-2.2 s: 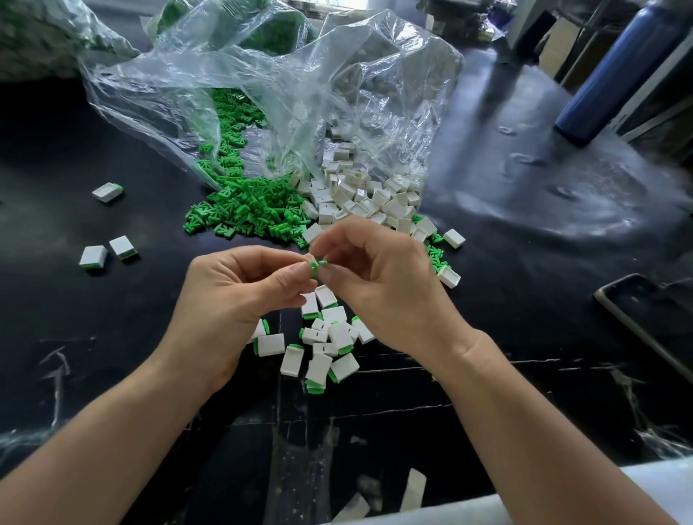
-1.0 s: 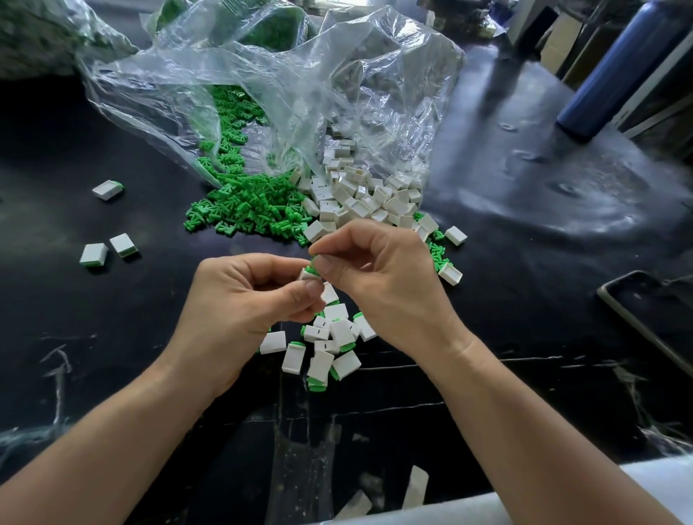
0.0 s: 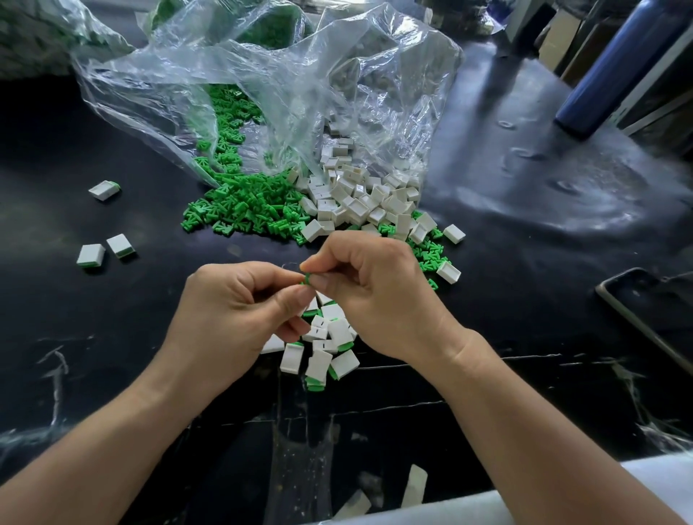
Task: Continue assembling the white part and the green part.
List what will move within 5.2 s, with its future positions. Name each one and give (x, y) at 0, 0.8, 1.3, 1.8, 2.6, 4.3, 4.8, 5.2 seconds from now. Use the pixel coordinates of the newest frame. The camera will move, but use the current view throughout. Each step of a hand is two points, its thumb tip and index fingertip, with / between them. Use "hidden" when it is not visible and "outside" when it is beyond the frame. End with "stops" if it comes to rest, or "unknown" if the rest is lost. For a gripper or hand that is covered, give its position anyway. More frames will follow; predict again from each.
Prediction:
left hand: (317, 291)/(321, 281) (320, 286)/(322, 249) (337, 304)/(333, 271) (319, 290)/(337, 266) (321, 285)/(330, 262) (321, 271)/(315, 270) (320, 285)/(330, 256) (320, 289)/(326, 258)
right hand: (306, 275)/(301, 272) (295, 256)/(296, 261) (287, 251)/(291, 309) (290, 251)/(300, 305) (288, 245)/(298, 307) (293, 247)/(268, 304) (293, 247)/(296, 299) (299, 253)/(296, 295)

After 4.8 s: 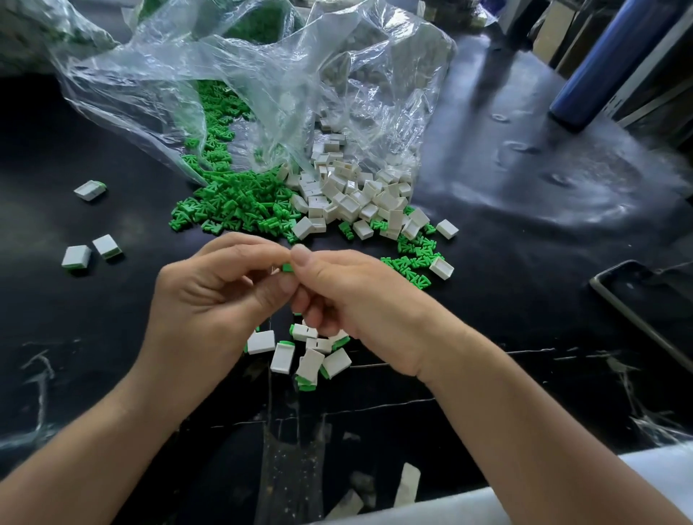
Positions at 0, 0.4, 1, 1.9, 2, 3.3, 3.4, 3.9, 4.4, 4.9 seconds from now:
white plastic housing: (286, 275) (298, 276) (291, 282) (282, 291) (282, 290) (303, 276) (302, 275) (301, 292) (354, 431) (354, 431)
green plastic insert: (287, 267) (295, 268) hidden hidden hidden (302, 261) (299, 258) (325, 338) (349, 413) (349, 413)
left hand: (307, 284)/(316, 254) (306, 289)/(313, 257) (295, 294)/(310, 280) (288, 301)/(305, 289) (288, 301)/(305, 289) (306, 287)/(314, 258) (299, 282)/(313, 256) (294, 284)/(299, 275) (274, 256)/(280, 248) (302, 290)/(321, 223)
right hand: (281, 246)/(284, 298) (287, 252)/(284, 295) (275, 266)/(289, 302) (272, 266)/(280, 301) (269, 268)/(277, 300) (297, 245)/(291, 291) (296, 241)/(288, 291) (296, 268)/(291, 278) (303, 264)/(322, 284) (374, 231)/(357, 205)

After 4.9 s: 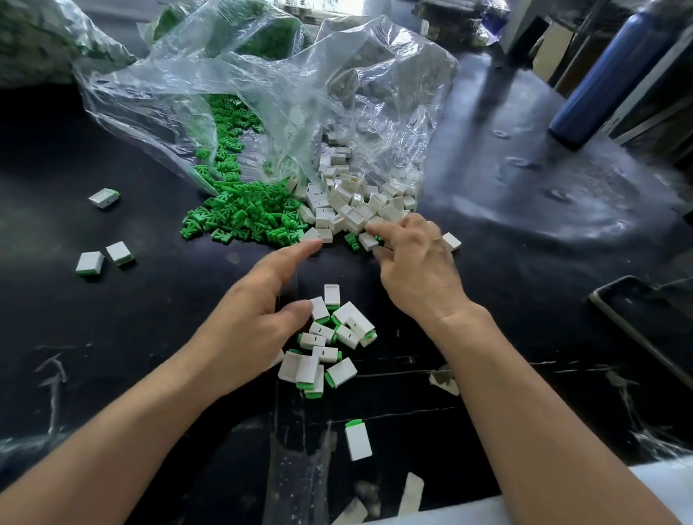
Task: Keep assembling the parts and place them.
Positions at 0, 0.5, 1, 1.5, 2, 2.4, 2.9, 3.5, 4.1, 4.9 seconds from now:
white plastic housing: (368, 240) (370, 252) (361, 256) (359, 260) (336, 250) (322, 260) (291, 281) (288, 284) (298, 277) (294, 270)
green plastic insert: hidden hidden hidden hidden (311, 272) (321, 280) (312, 260) (315, 258) (322, 253) (325, 254)
left hand: (308, 299)/(330, 235) (282, 259)/(273, 204) (273, 228)/(280, 182) (287, 247)/(300, 236) (311, 267)/(318, 257) (321, 281)/(329, 268) (303, 260)/(318, 264) (305, 268)/(315, 269) (312, 268)/(316, 266) (312, 274)/(318, 257)
right hand: (379, 242)/(363, 216) (368, 253)/(364, 239) (371, 254)/(361, 235) (366, 259)/(347, 228) (341, 250)/(333, 224) (326, 276)/(306, 236) (306, 270)/(299, 241) (307, 269)/(304, 245) (317, 262)/(307, 240) (324, 251)/(319, 239)

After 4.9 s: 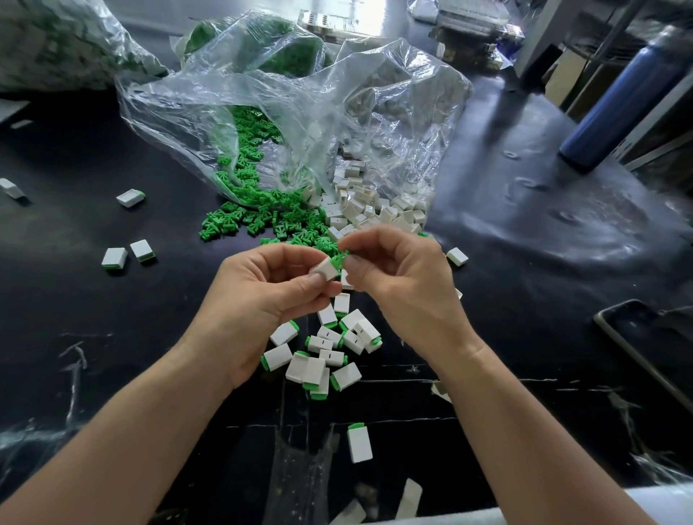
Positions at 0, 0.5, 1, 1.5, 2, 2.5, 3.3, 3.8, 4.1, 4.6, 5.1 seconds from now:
white plastic housing: (324, 270) (323, 278) (319, 288) (320, 281) (321, 279) (322, 278) hidden hidden hidden hidden hidden
green plastic insert: (339, 261) (333, 270) (327, 281) (330, 279) (330, 277) (331, 275) (331, 264) (341, 274) (341, 275) hidden hidden
left hand: (326, 279)/(332, 263) (338, 287)/(334, 279) (329, 294)/(330, 292) (328, 293)/(329, 288) (332, 290)/(334, 285) (333, 289)/(336, 285) (338, 278)/(336, 264) (362, 288)/(356, 270) (349, 286)/(357, 271) (350, 290)/(362, 272) (350, 292)/(359, 276)
right hand: (337, 258)/(334, 247) (334, 267)/(322, 256) (331, 279)/(320, 272) (331, 273)/(320, 267) (331, 271)/(318, 267) (331, 270)/(320, 264) (330, 244)/(310, 286) (343, 238)/(316, 314) (344, 247)/(322, 315) (339, 257)/(327, 311) (324, 257)/(328, 304)

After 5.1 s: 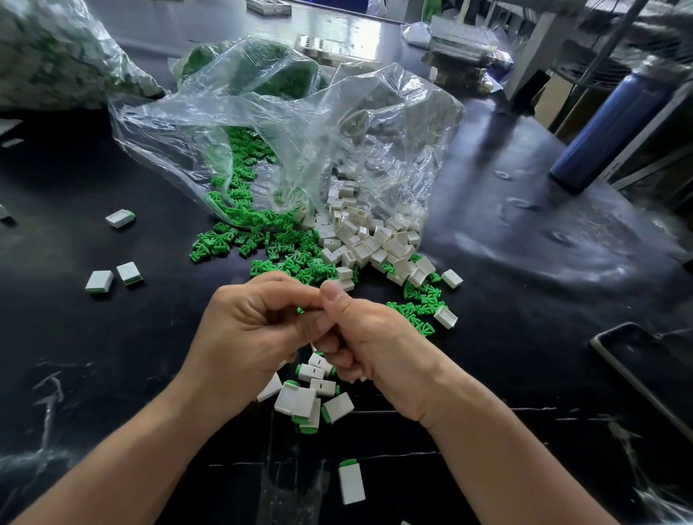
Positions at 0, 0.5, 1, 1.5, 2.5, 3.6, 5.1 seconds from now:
right hand: (314, 283)/(318, 333) (311, 282)/(317, 333) (323, 274)/(295, 347) (324, 278)/(288, 332) (309, 274)/(298, 323) (316, 275)/(294, 326) (311, 279)/(313, 326)

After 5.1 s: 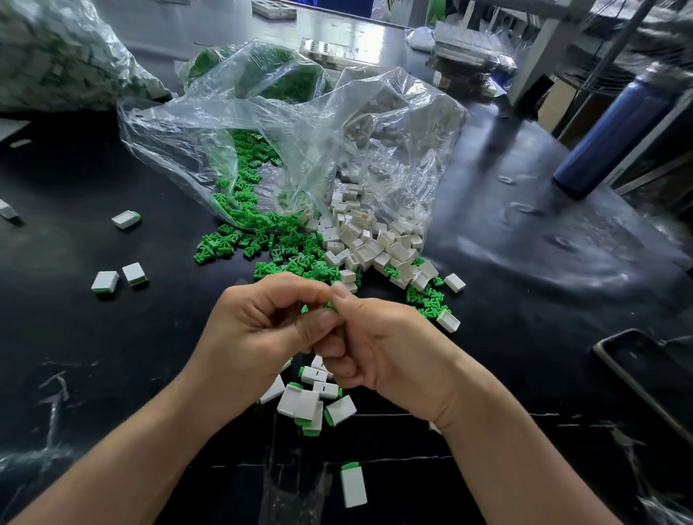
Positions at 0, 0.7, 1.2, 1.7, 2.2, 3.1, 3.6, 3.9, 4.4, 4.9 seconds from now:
left hand: (332, 321)/(346, 303) (323, 317)/(343, 306) (322, 324)/(346, 314) (332, 337)/(349, 319) (325, 322)/(350, 309) (319, 323)/(349, 311) (324, 322)/(350, 308) (325, 321)/(351, 308) (327, 319)/(351, 305) (322, 303)/(341, 296)
right hand: (314, 283)/(315, 330) (329, 289)/(311, 336) (324, 298)/(315, 333) (315, 298)/(312, 338) (310, 300)/(303, 352) (306, 302)/(303, 339) (307, 300)/(293, 330) (308, 299)/(303, 335) (315, 294)/(304, 336) (318, 294)/(313, 311)

